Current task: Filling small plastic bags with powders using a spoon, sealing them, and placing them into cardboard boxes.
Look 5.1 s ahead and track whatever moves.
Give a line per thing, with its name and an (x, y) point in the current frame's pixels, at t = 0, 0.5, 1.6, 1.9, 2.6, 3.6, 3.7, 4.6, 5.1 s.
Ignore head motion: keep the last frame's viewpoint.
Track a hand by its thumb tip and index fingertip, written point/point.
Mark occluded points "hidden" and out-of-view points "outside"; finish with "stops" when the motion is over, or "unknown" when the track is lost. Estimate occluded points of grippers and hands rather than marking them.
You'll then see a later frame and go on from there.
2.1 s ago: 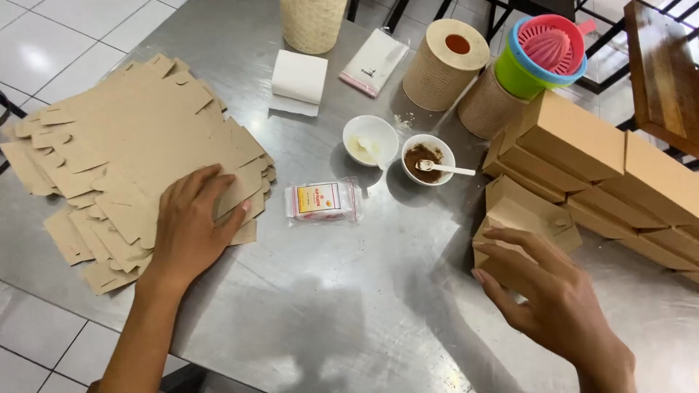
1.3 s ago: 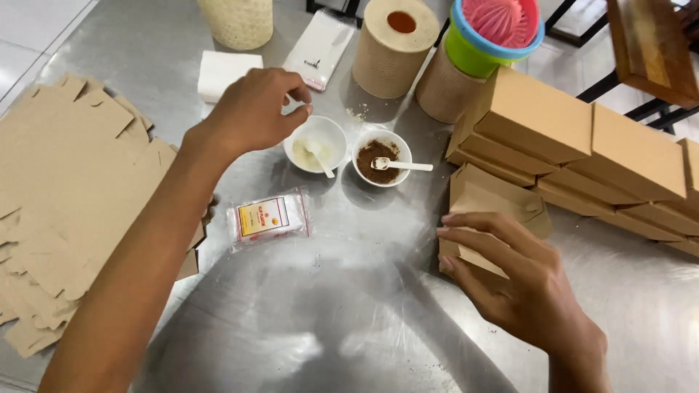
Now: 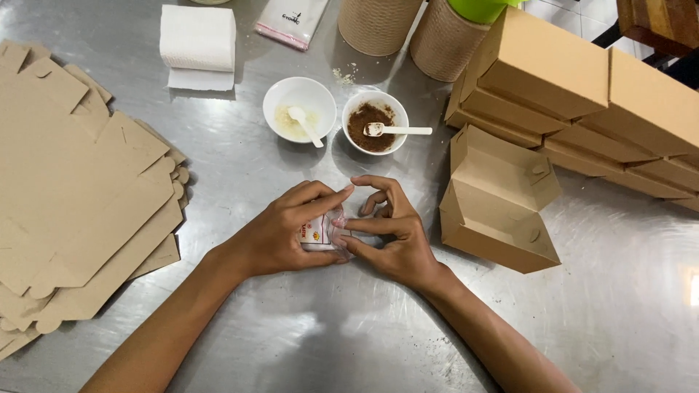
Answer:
labeled pack of small plastic bags: (322, 231) (318, 233) (316, 253) (316, 252) (315, 248) (265, 228) stops
small clear zip bag for powder: hidden hidden hidden hidden hidden (352, 222) (355, 221) (401, 231) (409, 265)
small clear empty zip bag: hidden hidden hidden hidden hidden hidden hidden (239, 176) (258, 174)
open cardboard box: (499, 201) (499, 201) (499, 201) (499, 201) (499, 201) (499, 201) (499, 201) (499, 201) (525, 224)
left hand: (345, 261)/(353, 196) (342, 264)/(357, 204) (345, 282)/(353, 247) (339, 280)/(346, 245) (335, 279)/(338, 242) (352, 221)/(362, 203) (350, 219)/(355, 200) (254, 178)/(248, 159) (419, 252)/(409, 218)
right hand: (339, 234)/(339, 222) (341, 236)/(334, 233) (343, 257)/(343, 261) (349, 260)/(350, 261) (344, 253)/(345, 259) (377, 212)/(372, 203) (372, 216)/(373, 193) (407, 215)/(411, 183) (406, 253)/(422, 211)

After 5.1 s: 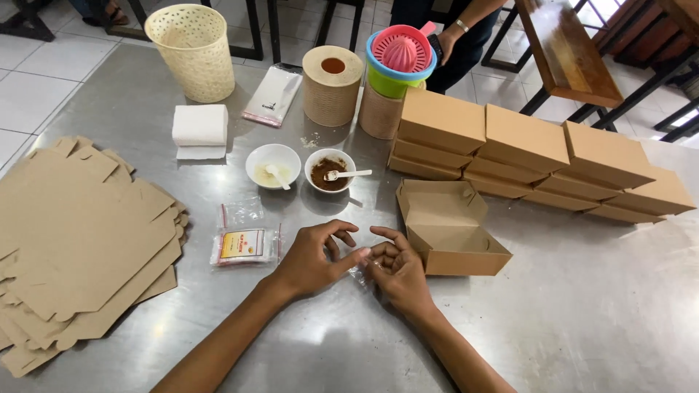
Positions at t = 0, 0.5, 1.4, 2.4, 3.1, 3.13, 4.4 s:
small clear zip bag for powder: (363, 271) (353, 250) (358, 257) (358, 255) (359, 255) (360, 253) (356, 259)
left hand: (364, 254)/(357, 231) (339, 230)/(340, 227) (353, 253)/(357, 254) (353, 255)/(355, 248) (359, 265)/(359, 248) stops
right hand: (362, 263)/(372, 229) (362, 252)/(360, 247) (358, 257)/(356, 261) (366, 253)/(363, 250) (361, 261)/(357, 259) stops

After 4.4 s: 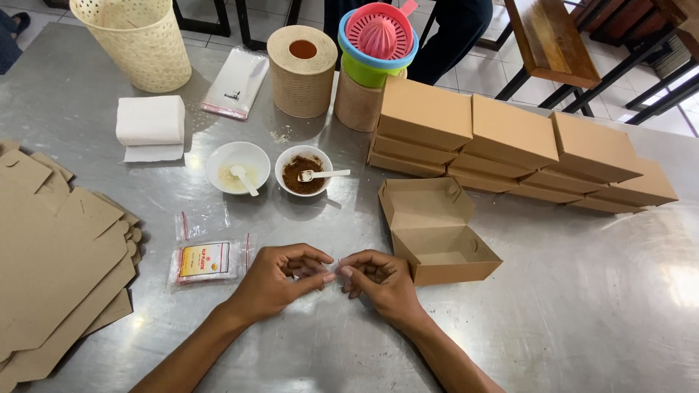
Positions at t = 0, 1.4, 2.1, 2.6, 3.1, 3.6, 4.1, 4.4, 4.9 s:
small clear zip bag for powder: (334, 272) (279, 228) (259, 211) (300, 240) (305, 236) (305, 236) (309, 242) stops
white bowl of brown powder: (304, 171) (299, 171) (312, 202) (330, 282) stops
small white plastic spoon: (323, 175) (323, 175) (323, 175) (323, 175) (346, 278) (346, 270) (345, 254) (354, 269) (341, 259)
left hand: (334, 280)/(334, 266) (288, 238)/(283, 207) (276, 223)/(260, 186) (311, 258)/(309, 218) (313, 251)/(312, 219) (312, 248)/(312, 220) (317, 254)/(315, 228) stops
right hand: (343, 270)/(339, 267) (308, 189)/(303, 140) (303, 239)/(309, 173) (308, 343)/(328, 235) (358, 271)/(368, 258) (364, 275)/(362, 271) (369, 261)/(358, 262) (376, 277)/(374, 288) (363, 270)/(365, 283)

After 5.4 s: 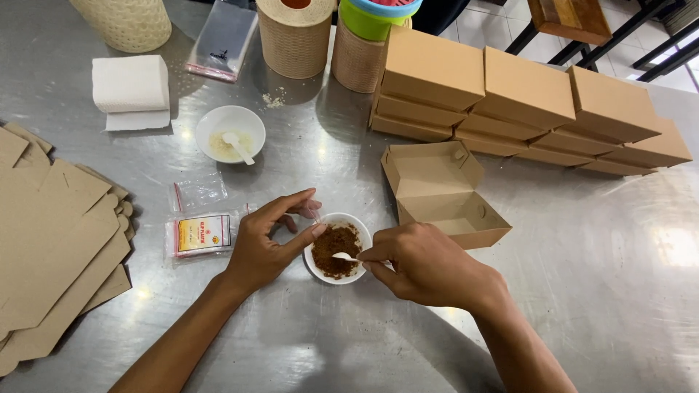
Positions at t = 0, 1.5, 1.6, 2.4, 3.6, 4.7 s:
small clear zip bag for powder: (309, 211) (321, 228) (320, 227) (321, 240) (323, 231) (321, 227)
small white plastic spoon: (348, 258) (331, 221) (326, 222) (329, 233) (318, 229) (306, 228)
left hand: (321, 229)/(314, 191) (330, 243)/(319, 209) (329, 242)/(317, 206) (335, 248)/(328, 213) (309, 217)/(330, 213) (316, 222)/(319, 217)
right hand: (372, 266)/(367, 273) (376, 227)/(368, 223) (375, 228)/(367, 224) (358, 241)/(344, 237) (355, 228)/(344, 221) (346, 233)/(338, 228)

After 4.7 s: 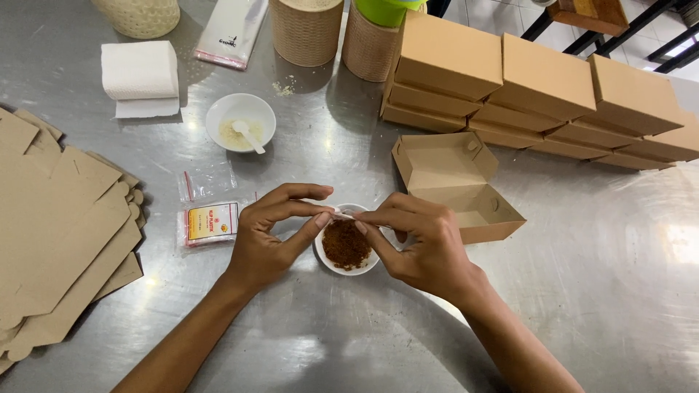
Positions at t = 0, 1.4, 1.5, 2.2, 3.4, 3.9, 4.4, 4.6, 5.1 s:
small clear zip bag for powder: (334, 218) (341, 214) (339, 216) (323, 222) (335, 229) (324, 226) (303, 201) (287, 199) (312, 210)
small white plastic spoon: (346, 216) (357, 216) (360, 222) (340, 227) (359, 216) (334, 230) (394, 197) (361, 219) (353, 245)
left hand: (329, 214)/(332, 208) (328, 217)/(338, 215) (329, 218)/(341, 214) (321, 223)/(336, 214) (345, 228)/(342, 202) (341, 232)/(333, 200) (324, 211)/(315, 184) (285, 182)/(305, 178) (320, 204)/(332, 199)
right hand: (360, 225)/(352, 220) (345, 223)/(342, 215) (345, 224)/(342, 216) (344, 229)/(337, 221) (358, 217)/(357, 205) (342, 238)/(334, 236) (405, 193)/(401, 184) (380, 227)/(362, 224) (367, 257)/(352, 257)

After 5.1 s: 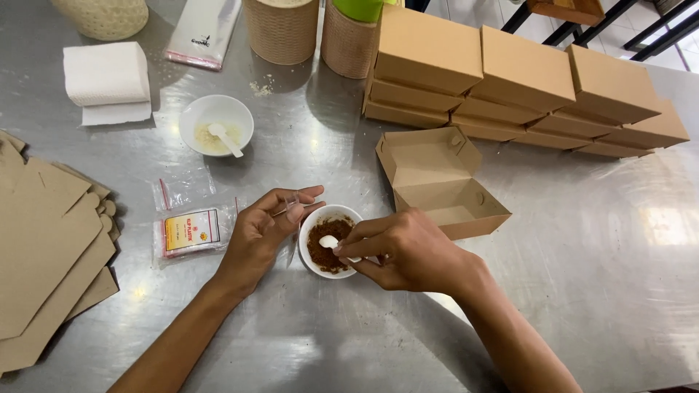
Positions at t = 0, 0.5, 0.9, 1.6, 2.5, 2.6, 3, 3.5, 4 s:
small clear zip bag for powder: (293, 213) (296, 208) (296, 206) (292, 211) (299, 213) (301, 213) (301, 215) (305, 222) (335, 224)
small white plastic spoon: (336, 247) (336, 228) (337, 246) (361, 213) (336, 236) (329, 249) (342, 261) (363, 214) (404, 189)
left hand: (300, 206)/(313, 201) (309, 214)/(313, 201) (310, 215)/(313, 200) (320, 226)/(304, 191) (323, 223)/(306, 191) (324, 225)/(308, 192) (323, 225)/(307, 195) (326, 232)/(311, 196) (361, 231)/(341, 190)
right hand: (352, 258)/(336, 259) (354, 238)/(336, 237) (352, 254)/(337, 255) (370, 206)/(367, 205) (350, 240)/(331, 233) (346, 256)/(325, 254) (359, 267)/(341, 268) (371, 209)/(363, 205) (426, 184)/(417, 172)

